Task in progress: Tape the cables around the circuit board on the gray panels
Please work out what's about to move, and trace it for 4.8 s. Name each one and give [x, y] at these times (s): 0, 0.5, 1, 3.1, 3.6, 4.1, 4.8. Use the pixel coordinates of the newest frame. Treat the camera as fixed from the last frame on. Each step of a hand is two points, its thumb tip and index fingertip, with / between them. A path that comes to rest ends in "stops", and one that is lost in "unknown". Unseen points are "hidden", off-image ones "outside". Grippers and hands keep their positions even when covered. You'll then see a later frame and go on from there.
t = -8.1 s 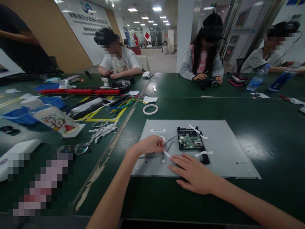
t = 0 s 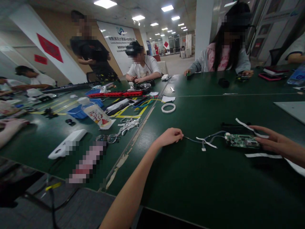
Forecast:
gray metal panel: [295, 114] [295, 114] [295, 114] [295, 114] [295, 114] outside [301, 151]
circuit board in black frame with cables: [242, 139] [215, 135] [215, 135] [215, 135] [215, 135] [215, 135] [202, 121]
short white tape strip: [206, 142] [196, 141] [196, 141] [196, 141] [196, 141] [190, 140] [184, 138]
long white tape strip: [263, 155] [227, 149] [227, 149] [227, 149] [227, 149] [227, 149] [216, 131]
left hand: [184, 136]/[183, 141] [183, 136]/[182, 140] [184, 136]/[183, 140] [185, 135]/[183, 139] [184, 130]/[184, 131] [207, 144]/[209, 117] [196, 130]/[196, 112]
right hand: [257, 140]/[251, 129] [269, 135]/[264, 125] [257, 139]/[251, 129] [261, 140]/[258, 125] unknown

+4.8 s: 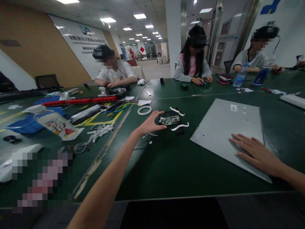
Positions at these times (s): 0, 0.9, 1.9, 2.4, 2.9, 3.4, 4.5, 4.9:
gray metal panel: [233, 132] [190, 132] stops
circuit board in black frame with cables: [169, 120] [183, 125] stops
short white tape strip: [152, 134] hidden hidden [164, 134] [164, 134] hidden [163, 135] [165, 134]
long white tape strip: [180, 126] [195, 132] [194, 134] stops
left hand: [165, 128]/[165, 113] [182, 133]/[178, 118] [180, 131]/[179, 117] [166, 121]/[169, 119] [157, 126]/[154, 130] [157, 127]/[155, 131] [162, 128]/[158, 136] [162, 130]/[161, 131]
right hand: [239, 155]/[231, 140] [154, 195]/[153, 189] [205, 125]/[203, 118] [193, 125]/[191, 115] [193, 131]/[189, 117] stops

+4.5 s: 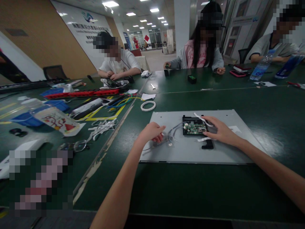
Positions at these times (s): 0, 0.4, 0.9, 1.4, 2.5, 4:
short white tape strip: [168, 136] [171, 135] [169, 129] [170, 127] [192, 134] [194, 138]
left hand: [167, 127]/[162, 137] [168, 131]/[166, 132] [168, 122]/[167, 124] [168, 119]/[167, 121] [186, 128]/[187, 126] [189, 135]/[191, 135]
right hand: [205, 133]/[202, 117] [205, 133]/[201, 118] [205, 134]/[200, 118] [205, 134]/[200, 119] [200, 143]/[197, 145] [200, 144]/[195, 143]

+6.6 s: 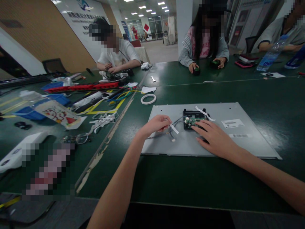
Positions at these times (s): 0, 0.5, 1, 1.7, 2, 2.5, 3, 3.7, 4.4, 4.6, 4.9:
left hand: [171, 125]/[171, 127] [172, 125]/[172, 127] [171, 120]/[170, 122] [171, 122]/[172, 124] [171, 123]/[172, 125] [173, 125]/[173, 128] [174, 127]/[173, 128] [173, 124]/[173, 125] [170, 131]/[174, 129] stops
right hand: [198, 139]/[192, 127] [199, 139]/[192, 128] [203, 143]/[194, 126] [208, 141]/[198, 122] [208, 141]/[199, 119] [196, 149]/[186, 133] [192, 153]/[181, 142] [184, 155]/[175, 144] [184, 154]/[173, 144] unknown

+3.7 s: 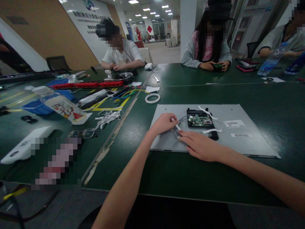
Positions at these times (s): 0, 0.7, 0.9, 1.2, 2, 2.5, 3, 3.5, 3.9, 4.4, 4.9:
short white tape strip: [178, 127] [176, 125] [176, 125] [176, 125] [176, 126] [176, 126] [177, 128] [178, 128] [180, 128] [182, 128] [174, 122]
long white tape strip: [213, 130] [213, 130] [213, 130] [213, 130] [213, 130] [213, 130] [213, 130] [213, 130] [213, 130] [216, 127] [218, 125]
left hand: [178, 122]/[177, 122] [174, 128]/[178, 126] [174, 127]/[176, 126] [175, 127]/[175, 126] [174, 124]/[171, 127] [173, 124]/[172, 120] [175, 124]/[173, 124] [177, 126]/[173, 125] [175, 126]/[171, 127] [180, 127]/[176, 129] [203, 123]/[207, 119]

